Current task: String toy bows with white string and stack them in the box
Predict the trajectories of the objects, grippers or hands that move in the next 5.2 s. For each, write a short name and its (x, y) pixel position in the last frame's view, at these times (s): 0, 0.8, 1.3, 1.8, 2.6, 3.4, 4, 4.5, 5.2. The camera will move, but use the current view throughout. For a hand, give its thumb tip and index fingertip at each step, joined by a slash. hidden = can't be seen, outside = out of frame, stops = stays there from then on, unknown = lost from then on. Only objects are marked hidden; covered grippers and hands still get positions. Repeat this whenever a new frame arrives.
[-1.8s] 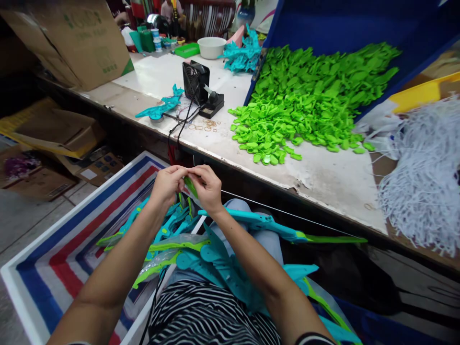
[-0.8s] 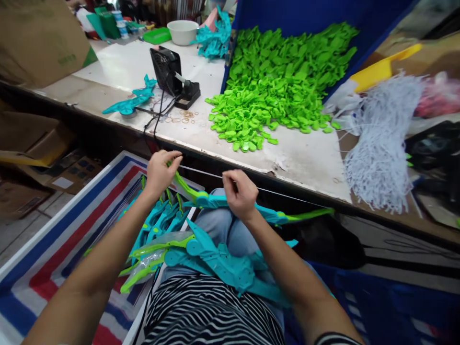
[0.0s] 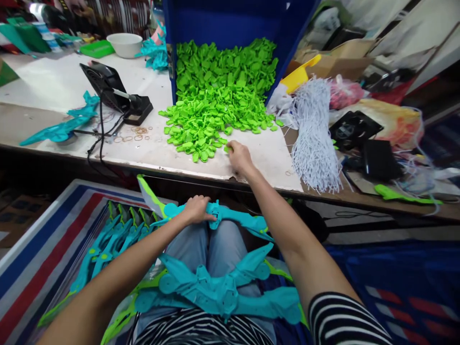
teal and green toy bow: (214, 213) (220, 221) (218, 221) (217, 219) (99, 243) (140, 267) (133, 261) (126, 256) (126, 256)
teal and green toy bow: (217, 291) (217, 291) (217, 291) (217, 291) (217, 291) (207, 281) (207, 275) (203, 277) (208, 227)
white string: (206, 193) (203, 192) (205, 193) (203, 192) (78, 224) hidden hidden hidden hidden
green plastic cap: (227, 149) (233, 188) (218, 221) (216, 225) (102, 242) (144, 270) (134, 264) (124, 257) hidden
left hand: (215, 218)/(210, 202) (226, 212)/(213, 218) (225, 209)/(212, 218) (220, 219)/(212, 218) (93, 253)/(109, 233) (140, 278)/(138, 267) unknown
right hand: (231, 152)/(224, 147) (232, 191)/(230, 185) (218, 227)/(213, 222) (213, 226)/(218, 205) (208, 251)/(203, 245) (203, 285)/(205, 269) (204, 274)/(205, 273) (204, 270)/(201, 261) (213, 170)/(211, 174)

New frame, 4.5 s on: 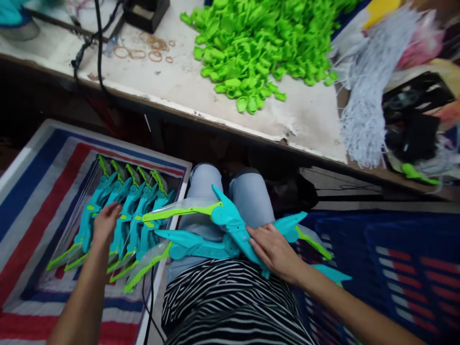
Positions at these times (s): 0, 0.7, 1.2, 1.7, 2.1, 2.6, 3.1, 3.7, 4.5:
teal and green toy bow: (249, 244) (246, 195) (246, 191) (254, 192) (256, 194) (257, 198) (254, 197) (256, 197) (246, 195)
green plastic cap: hidden hidden (279, 92) (265, 192) (281, 186) (257, 201) (252, 199) (253, 206) hidden
left hand: (121, 206)/(120, 203) (247, 195)/(238, 179) (248, 201)/(243, 176) (249, 180)/(245, 179) (241, 201)/(247, 184) (256, 189)/(245, 191) (259, 193)/(246, 194) (256, 201)/(252, 190) (250, 192)/(242, 176)
right hand: (251, 239)/(241, 229) (269, 126)/(260, 132) (277, 96)/(275, 91) (267, 191)/(261, 187) (278, 189)/(274, 185) (258, 210)/(254, 202) (250, 202)/(249, 194) (259, 191)/(254, 177) (298, 111)/(294, 117)

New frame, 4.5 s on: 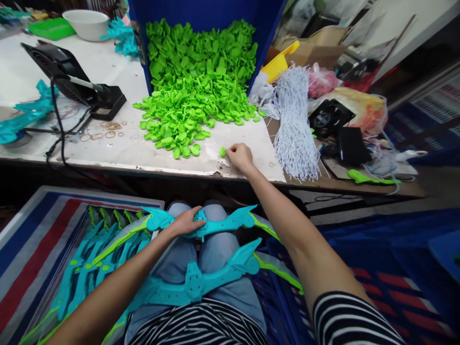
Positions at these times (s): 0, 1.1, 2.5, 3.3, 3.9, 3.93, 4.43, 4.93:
teal and green toy bow: (193, 284) (193, 284) (197, 279) (199, 266) (199, 264) (199, 264) (206, 264) (205, 281)
green plastic cap: (223, 151) (198, 224) stops
green plastic cap: hidden hidden (226, 167) (201, 262) (202, 265) (203, 266) (208, 263) hidden
green plastic cap: hidden hidden hidden hidden hidden hidden (195, 144) (220, 157)
left hand: (204, 221)/(201, 206) (206, 219)/(200, 219) (196, 287)/(201, 254) (206, 251)/(202, 258) (205, 257)/(203, 254) (205, 257)/(203, 254) (197, 275)/(206, 249) (204, 286)/(193, 285)
right hand: (227, 149)/(226, 152) (197, 227)/(198, 219) (223, 168)/(222, 163) (203, 273)/(196, 263) (203, 275)/(199, 249) (203, 275)/(198, 250) (191, 148)/(189, 144) (211, 157)/(211, 155)

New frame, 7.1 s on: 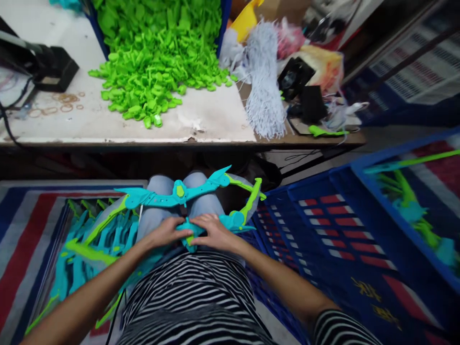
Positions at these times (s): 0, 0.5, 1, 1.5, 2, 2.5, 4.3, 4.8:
teal and green toy bow: (189, 231) (183, 219) (178, 225) (182, 228) (196, 222) (183, 227) (167, 228) (181, 233)
white string: hidden hidden hidden (252, 166) (249, 169) (259, 171) (194, 254) (194, 254)
white string: hidden hidden hidden (265, 165) (266, 172) (272, 172) (268, 169) (266, 160)
green plastic cap: hidden (181, 215) (184, 217) (186, 218) (189, 220) (179, 224) (176, 224) hidden
left hand: (193, 231)/(187, 230) (174, 227)/(191, 221) (192, 212)/(191, 196) (206, 206)/(204, 198) (267, 205)/(261, 205) (258, 229)/(257, 233) (167, 241)/(166, 233) (215, 227)/(211, 229)
right hand: (189, 238)/(187, 222) (246, 117)/(250, 116) (250, 112)/(254, 117) (264, 206)/(265, 208) (262, 213)/(258, 213) (278, 228)/(275, 231) (277, 220)/(275, 222) (265, 203)/(262, 206)

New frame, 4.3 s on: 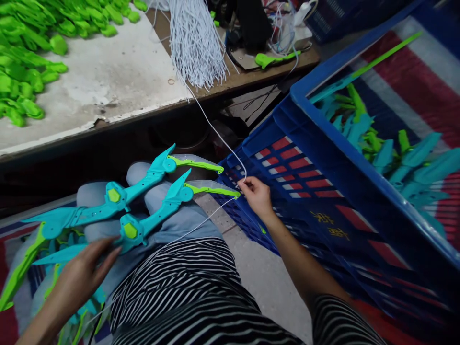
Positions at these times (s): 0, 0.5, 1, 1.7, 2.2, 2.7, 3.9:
teal and green toy bow: (115, 199) (115, 197) (115, 198) (109, 196) (114, 189) (103, 197) (55, 223)
teal and green toy bow: (131, 233) (140, 236) (134, 237) stops
white string: (215, 129) (211, 119) (210, 120) (134, 202) (121, 207) (105, 209) (94, 217)
green plastic cap: (114, 196) (114, 195) (113, 195) (107, 193) (110, 183) hidden hidden
left hand: (123, 253)/(124, 242) (170, 217)/(173, 218) (221, 177)/(221, 178) outside outside outside outside
right hand: (238, 182)/(238, 184) (223, 168)/(221, 172) (219, 173)/(216, 174) (213, 168)/(215, 151) (90, 214)/(73, 210) (89, 209)/(84, 206) outside

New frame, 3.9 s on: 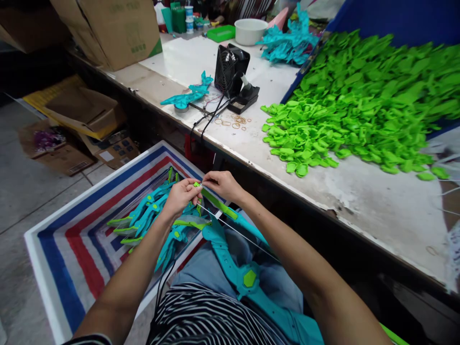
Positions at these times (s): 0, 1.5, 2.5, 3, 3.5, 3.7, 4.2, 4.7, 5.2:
teal and green toy bow: (262, 240) (286, 247) (280, 254) (270, 254) stops
teal and green toy bow: (249, 283) (249, 283) (249, 283) (235, 275) (242, 276) (244, 279) (257, 294) (258, 292) (257, 302)
white string: hidden hidden hidden hidden (240, 334) outside (243, 321) (244, 310) (245, 312)
white string: (259, 248) (318, 242) (274, 282) (226, 238) hidden hidden hidden hidden hidden
green plastic cap: hidden (286, 241) (282, 250) (271, 250) stops
left hand: (205, 186)/(200, 183) (211, 175)/(207, 178) (210, 186)/(210, 183) (187, 294)/(188, 281) (186, 280)/(175, 296) (205, 279)/(204, 287) (182, 236)/(175, 243) (182, 213)/(178, 218) (187, 213)/(182, 208)
right hand: (202, 183)/(199, 185) (211, 175)/(204, 171) (221, 182)/(217, 183) (188, 224)/(182, 213) (188, 228)/(180, 215) (187, 237)/(179, 221) (195, 236)/(188, 223) (195, 237)/(190, 227) (190, 238)/(185, 225)

